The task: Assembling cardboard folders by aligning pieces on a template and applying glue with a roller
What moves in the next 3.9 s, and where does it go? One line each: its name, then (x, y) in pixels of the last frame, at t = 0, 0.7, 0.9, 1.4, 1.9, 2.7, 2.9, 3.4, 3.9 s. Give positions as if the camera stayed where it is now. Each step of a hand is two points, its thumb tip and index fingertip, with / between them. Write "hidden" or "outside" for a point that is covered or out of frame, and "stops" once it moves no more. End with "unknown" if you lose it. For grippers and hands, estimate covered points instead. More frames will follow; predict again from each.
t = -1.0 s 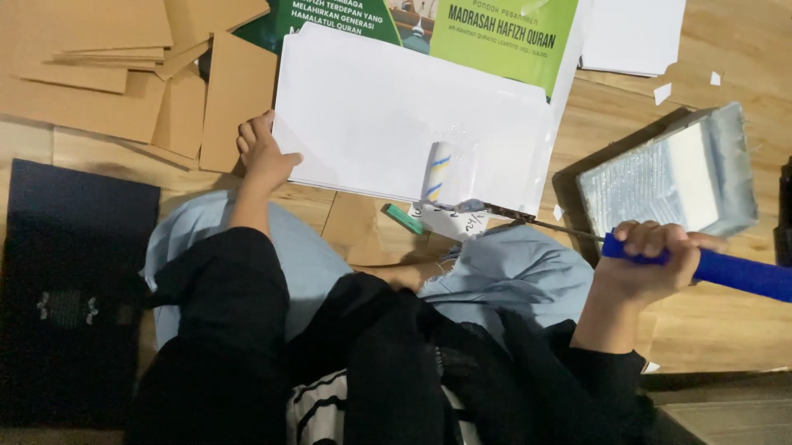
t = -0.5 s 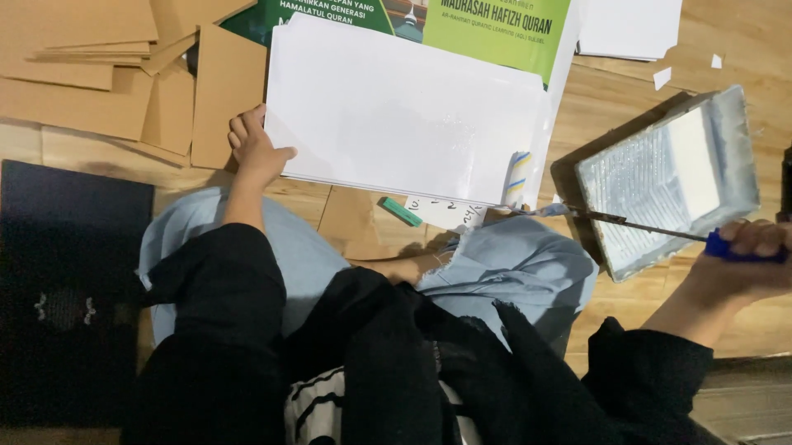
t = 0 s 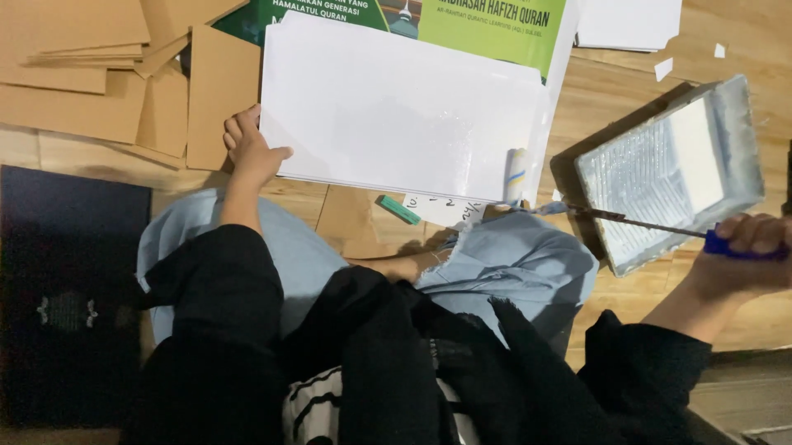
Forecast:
glue roller with blue handle: (653, 226) (626, 163) (514, 131) (541, 100) (463, 31) (644, 100) (672, 115) (679, 178) (642, 213)
right hand: outside/(765, 246) (747, 147)/(731, 168) (603, 97)/(614, 114) (638, 61)/(638, 87) outside (784, 79)/(762, 90) outside/(789, 116) outside/(791, 205) (775, 234)/(748, 246)

